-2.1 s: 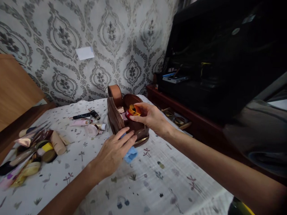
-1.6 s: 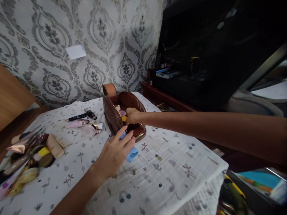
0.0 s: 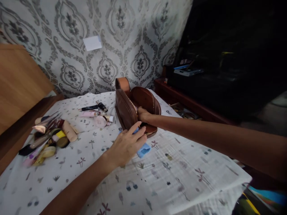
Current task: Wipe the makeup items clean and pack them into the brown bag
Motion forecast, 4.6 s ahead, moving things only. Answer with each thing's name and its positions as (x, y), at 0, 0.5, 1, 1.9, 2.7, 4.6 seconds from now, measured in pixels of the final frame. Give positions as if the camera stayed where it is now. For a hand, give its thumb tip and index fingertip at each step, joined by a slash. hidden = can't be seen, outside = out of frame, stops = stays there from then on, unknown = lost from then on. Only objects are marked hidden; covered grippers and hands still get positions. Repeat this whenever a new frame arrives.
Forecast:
blue cloth: (143, 149) (118, 149) (93, 135) (84, 133) hidden (68, 139)
round jar with bronze lid: (63, 142) (63, 142) (63, 142) (63, 142) (63, 142) (59, 157)
left hand: (136, 141)/(145, 136) (114, 141)/(122, 135) (84, 137)/(90, 128) (79, 135)/(81, 128) unknown
right hand: (130, 111)/(133, 111) (137, 105)/(134, 101) (106, 142)/(100, 140) (103, 142)/(101, 140) (103, 142)/(100, 141) (104, 143)/(100, 143)

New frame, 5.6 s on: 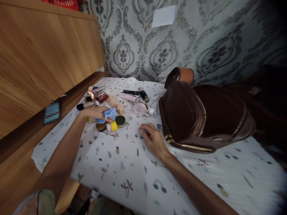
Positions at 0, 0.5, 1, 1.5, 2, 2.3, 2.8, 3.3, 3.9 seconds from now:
blue cloth: (110, 114) (127, 138) (136, 126) (143, 131) (137, 121) (133, 129) (138, 135) (132, 129) (136, 131)
small jar with yellow lid: (112, 126) (116, 147) (140, 133) (138, 134) (136, 134) (143, 128) (142, 128) (141, 129) (143, 130)
left hand: (112, 122)/(108, 118) (120, 145)/(120, 138) (139, 131)/(137, 128) (146, 133)/(144, 129) (137, 123)/(136, 122) (135, 130)/(135, 131) (143, 132)/(141, 131) (135, 130)/(139, 124) (144, 134)/(140, 130)
right hand: (142, 131)/(138, 130) (139, 133)/(136, 131) (145, 128)/(139, 129) (135, 140)/(136, 136) (135, 140)/(136, 132) (139, 133)/(143, 129) (139, 137)/(139, 133) (138, 135)/(140, 127) (139, 136)/(141, 129)

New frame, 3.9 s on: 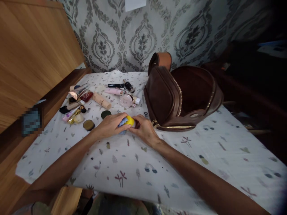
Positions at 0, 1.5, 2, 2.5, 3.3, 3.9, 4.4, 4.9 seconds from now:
blue cloth: (122, 123) (128, 117) (125, 116) (125, 124) (122, 122) (126, 125) (175, 102) (183, 96)
small jar with yellow lid: (130, 121) (137, 118) (133, 117) (133, 119) (130, 119) (133, 119) (203, 98) (233, 72)
left hand: (130, 124)/(127, 121) (130, 124)/(132, 113) (132, 125)/(129, 113) (129, 117)/(129, 112) (130, 114)/(127, 114) (126, 109)/(127, 117) (177, 81)/(178, 90) (185, 108)/(193, 110)
right hand: (127, 127)/(128, 121) (128, 124)/(131, 119) (128, 123)/(131, 115) (128, 123)/(131, 113) (132, 124)/(126, 115) (132, 123)/(132, 112) (206, 106)/(198, 83) (235, 75)/(230, 61)

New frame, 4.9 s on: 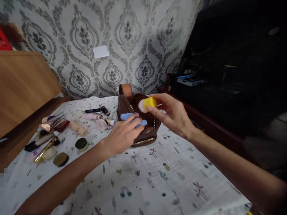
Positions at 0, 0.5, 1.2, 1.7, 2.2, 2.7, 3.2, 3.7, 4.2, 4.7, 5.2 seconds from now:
blue cloth: (133, 119) (130, 129) stops
small jar with yellow lid: (148, 105) (143, 123) hidden hidden hidden hidden hidden hidden hidden hidden hidden
left hand: (135, 128)/(141, 128) (135, 144)/(145, 135) (137, 143)/(145, 136) (137, 143)/(145, 136) (136, 141)/(145, 136) (133, 140)/(145, 136) stops
right hand: (147, 107)/(146, 99) (143, 129)/(141, 126) (139, 130)/(137, 122) (134, 128)/(133, 124) (132, 127)/(132, 128) (135, 129)/(134, 128) (137, 127)/(133, 124) (144, 133)/(145, 137) (140, 125)/(136, 125) (139, 123)/(137, 122) (139, 124)/(136, 123)

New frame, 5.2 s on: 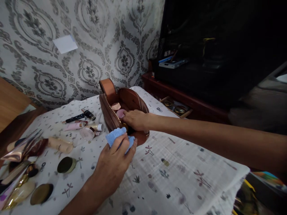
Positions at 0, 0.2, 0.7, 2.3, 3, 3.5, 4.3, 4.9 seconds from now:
blue cloth: (118, 137) (118, 137) (118, 137) (118, 137) (118, 137) (106, 135) (102, 131) (102, 131)
left hand: (123, 150)/(135, 140) (124, 150)/(135, 139) (123, 149)/(135, 140) (124, 150)/(136, 140) (123, 150)/(136, 140) (108, 145)/(125, 141) (107, 138)/(118, 131) (107, 138)/(118, 131)
right hand: (128, 123)/(125, 123) (127, 127)/(124, 125) (124, 127)/(123, 127) (117, 122)/(115, 122) (118, 122)/(116, 122) (135, 102)/(129, 104) (126, 121)/(119, 116) (127, 121)/(122, 121)

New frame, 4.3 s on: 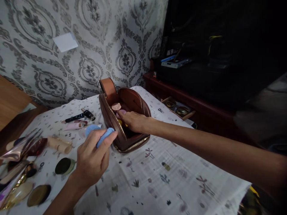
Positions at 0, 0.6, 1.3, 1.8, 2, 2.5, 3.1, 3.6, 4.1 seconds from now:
blue cloth: (100, 134) (100, 134) (101, 134) (100, 133) (93, 132) (84, 153) (85, 156) (58, 154) (57, 160)
left hand: (105, 141)/(116, 134) (105, 141)/(117, 133) (106, 140)/(118, 132) (104, 140)/(116, 133) (95, 138)/(107, 129) (83, 157)/(93, 150) (93, 162)/(99, 159) (72, 160)/(78, 152) (73, 163)/(72, 157)
right hand: (125, 122)/(119, 117) (127, 122)/(122, 122) (128, 129)/(125, 129) unknown

